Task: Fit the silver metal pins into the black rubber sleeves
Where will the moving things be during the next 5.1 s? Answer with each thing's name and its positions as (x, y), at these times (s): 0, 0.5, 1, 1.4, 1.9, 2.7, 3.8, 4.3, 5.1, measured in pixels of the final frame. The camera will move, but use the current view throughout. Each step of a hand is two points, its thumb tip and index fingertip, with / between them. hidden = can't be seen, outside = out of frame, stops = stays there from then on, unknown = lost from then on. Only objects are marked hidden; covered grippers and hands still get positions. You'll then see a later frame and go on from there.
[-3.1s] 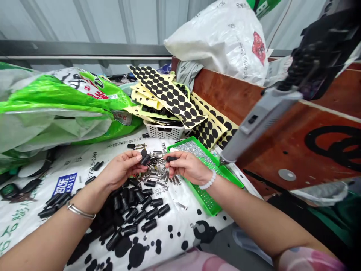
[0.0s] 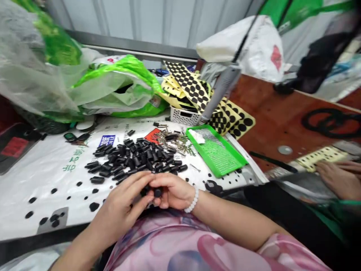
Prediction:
black rubber sleeve: (157, 193) (158, 185) (158, 178) (145, 175) (158, 172) (164, 187) (158, 181) (164, 181) (163, 179)
left hand: (148, 197)/(152, 177) (175, 193)/(176, 192) (161, 178)/(160, 175) (148, 176)/(148, 169) (160, 177)/(161, 176) (162, 191)/(167, 180) (158, 186)/(155, 170) (158, 184)/(161, 177) (152, 184)/(152, 184)
right hand: (151, 184)/(150, 185) (184, 149)/(182, 149) (180, 131)/(180, 133) (172, 126)/(171, 125) (168, 167)/(165, 165) (170, 182)/(174, 191) (163, 186)/(159, 178) (162, 185)/(158, 181) (167, 181)/(162, 176)

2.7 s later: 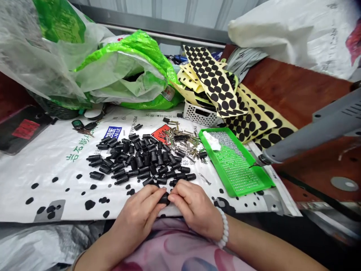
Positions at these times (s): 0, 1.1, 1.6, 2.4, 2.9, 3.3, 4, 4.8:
black rubber sleeve: (164, 198) (157, 192) (164, 194) (164, 190) (164, 202) (161, 195) (154, 162) (162, 141)
left hand: (161, 201)/(168, 189) (157, 198)/(155, 176) (157, 196)/(162, 188) (150, 193)/(150, 193) (152, 200)/(156, 206) (149, 196)/(153, 198) (145, 160)/(144, 159) (162, 136)/(156, 139)
right hand: (171, 193)/(175, 204) (162, 202)/(159, 190) (161, 199)/(157, 192) (168, 194)/(162, 187) (168, 204)/(163, 199) (166, 193)/(161, 193) (183, 160)/(178, 153) (201, 147)/(198, 146)

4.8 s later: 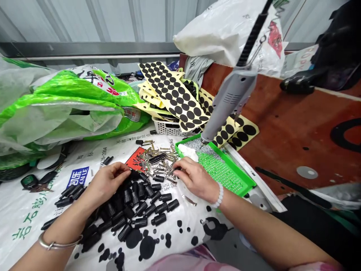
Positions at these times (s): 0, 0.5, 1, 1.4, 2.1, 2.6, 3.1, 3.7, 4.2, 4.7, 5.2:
black rubber sleeve: hidden (185, 164) (189, 160) (190, 160) (194, 155) hidden hidden hidden hidden (172, 176) (160, 187)
silver metal pin: hidden hidden hidden (147, 143) (152, 150) (172, 162) (195, 176) hidden hidden (157, 172) hidden
left hand: (132, 171)/(129, 173) (135, 161)/(130, 163) (156, 158)/(156, 155) (146, 145)/(144, 144) (155, 154)/(152, 151) (182, 177)/(184, 176) (191, 178)/(191, 180) (199, 182)/(201, 183) (161, 163)/(163, 161) (154, 171)/(156, 165) (152, 194)/(156, 174)
right hand: (175, 171)/(173, 169) (182, 166)/(182, 163) (191, 161)/(189, 157) (190, 161)/(189, 157) (197, 156)/(196, 151) (209, 163)/(199, 161) (209, 176)/(216, 184) (215, 168)/(222, 177) (193, 179)/(191, 187) (172, 179)/(169, 169) (165, 190)/(156, 182)

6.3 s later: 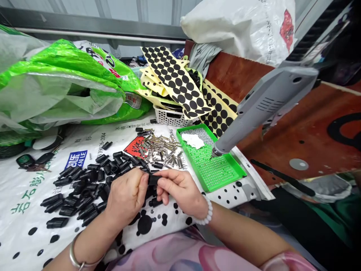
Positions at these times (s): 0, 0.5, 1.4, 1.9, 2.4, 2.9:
left hand: (144, 176)/(143, 189) (143, 179)/(141, 193) (144, 159)/(138, 162) (162, 153)/(160, 155) (100, 158)/(97, 162) (105, 156)/(103, 155)
right hand: (157, 181)/(151, 177) (154, 184)/(148, 180) (168, 145)/(170, 149) (170, 145)/(173, 148) (132, 129)/(134, 125) (140, 135)/(138, 132)

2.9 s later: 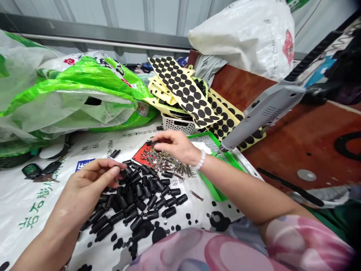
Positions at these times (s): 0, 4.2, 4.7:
black rubber sleeve: (151, 143) hidden (187, 183)
right hand: (154, 146)/(152, 142) (208, 146)/(207, 147) (188, 178)/(182, 175)

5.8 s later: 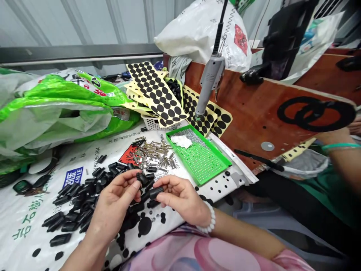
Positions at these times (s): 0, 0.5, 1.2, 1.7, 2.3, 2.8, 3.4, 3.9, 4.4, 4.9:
black rubber sleeve: (156, 193) (152, 186) (139, 194) (139, 200) (131, 196) (132, 200) (151, 169) hidden hidden hidden
black rubber sleeve: (144, 129) (144, 129) (144, 129) (144, 129) (144, 129) (144, 129) (144, 129) (144, 129) (131, 136) (111, 146)
left hand: (140, 182)/(139, 173) (138, 183)/(138, 181) (130, 189)/(127, 208) (128, 198)/(132, 208) (122, 190)/(121, 210) (126, 190)/(122, 211) (70, 181)/(72, 186) unknown
right hand: (158, 197)/(154, 187) (155, 191)/(151, 183) (145, 196)/(137, 191) (138, 195)/(145, 207) (128, 204)/(129, 197) (129, 209)/(131, 200) (149, 171)/(149, 168) (149, 160)/(151, 157) (140, 133)/(140, 134) (102, 148)/(106, 142)

